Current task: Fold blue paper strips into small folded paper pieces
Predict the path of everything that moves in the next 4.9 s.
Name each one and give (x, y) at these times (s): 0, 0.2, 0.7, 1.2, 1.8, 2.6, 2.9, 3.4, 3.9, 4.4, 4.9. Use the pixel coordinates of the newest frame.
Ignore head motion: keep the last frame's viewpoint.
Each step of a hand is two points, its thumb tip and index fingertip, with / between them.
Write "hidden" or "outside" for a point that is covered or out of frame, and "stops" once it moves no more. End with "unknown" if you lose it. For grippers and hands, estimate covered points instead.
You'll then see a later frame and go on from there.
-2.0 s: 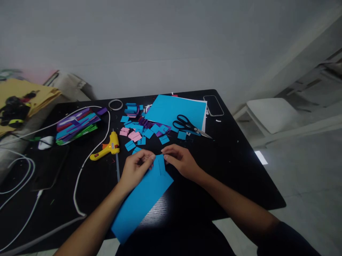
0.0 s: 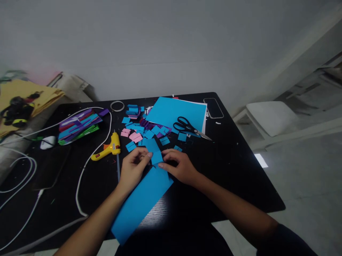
narrow blue paper strip: (154, 151) (154, 152) (156, 156) (160, 155) (161, 154) (162, 162) (162, 163) (159, 161) (161, 162) (162, 154) (161, 162)
left hand: (153, 154)/(150, 155) (154, 154)/(149, 156) (155, 156)/(151, 159) (158, 158)/(153, 155) (160, 162)/(159, 156) (159, 161)/(160, 160) (158, 160)/(158, 160) (154, 156)/(153, 154) (156, 157)/(154, 155) (159, 161)/(155, 157) (159, 163)/(155, 161)
right hand: (158, 166)/(162, 162) (159, 165)/(161, 158) (160, 165)/(160, 157) (163, 158)/(166, 155) (162, 163)/(162, 155) (163, 161)/(162, 161) (161, 163)/(164, 157) (160, 163)/(164, 157) (161, 161)/(165, 161) (168, 156)/(165, 154) (165, 159)/(163, 155)

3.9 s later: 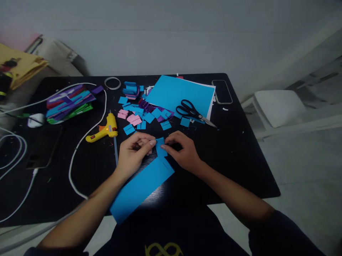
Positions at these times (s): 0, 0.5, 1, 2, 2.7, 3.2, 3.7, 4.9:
narrow blue paper strip: (161, 146) (163, 139) (161, 147) (161, 146) (159, 146) (162, 147) stops
left hand: (156, 141)/(154, 140) (160, 146)/(155, 141) (159, 147)/(155, 146) (155, 147)/(155, 144) (155, 140)/(155, 141) (159, 147)/(159, 144) (158, 148)/(160, 146) (159, 148)/(156, 144)
right hand: (161, 146)/(165, 146) (169, 142)/(167, 139) (166, 145)/(164, 140) (168, 145)/(160, 137) (161, 152)/(160, 143) (161, 150)/(162, 148) (162, 149)/(162, 145) (164, 146)/(167, 143)

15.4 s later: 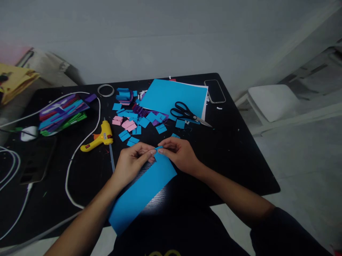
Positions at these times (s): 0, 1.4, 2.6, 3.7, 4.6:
narrow blue paper strip: (159, 152) (162, 156) (159, 156) (158, 151) (155, 158)
left hand: (155, 151)/(155, 151) (157, 154)/(156, 159) (150, 146)/(149, 156) (152, 149)/(149, 146) (151, 147)/(149, 143)
right hand: (158, 151)/(158, 147) (157, 159)/(158, 151) (162, 155)/(154, 147) (159, 148)/(160, 145) (159, 152)/(155, 143)

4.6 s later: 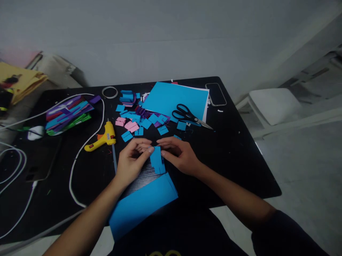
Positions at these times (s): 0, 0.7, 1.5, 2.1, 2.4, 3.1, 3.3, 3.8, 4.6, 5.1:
narrow blue paper strip: (157, 159) (156, 147) (159, 145) (159, 150) (160, 148) (160, 150) (160, 151) (161, 154) stops
left hand: (153, 148)/(151, 144) (149, 150)/(153, 149) (153, 152)/(154, 150) (155, 152)/(155, 150) (155, 151)/(154, 150) (154, 152)/(157, 151) (155, 153)/(156, 150) (154, 154)/(159, 151) (154, 150)/(151, 149) (154, 153)/(154, 151)
right hand: (161, 153)/(157, 144) (163, 149)/(163, 139) (160, 153)/(160, 150) (161, 152)/(160, 145) (160, 152)/(161, 146) (160, 152)/(160, 147) (161, 151)/(160, 147) (161, 151)/(161, 148) (163, 153)/(161, 149) (164, 153)/(161, 154)

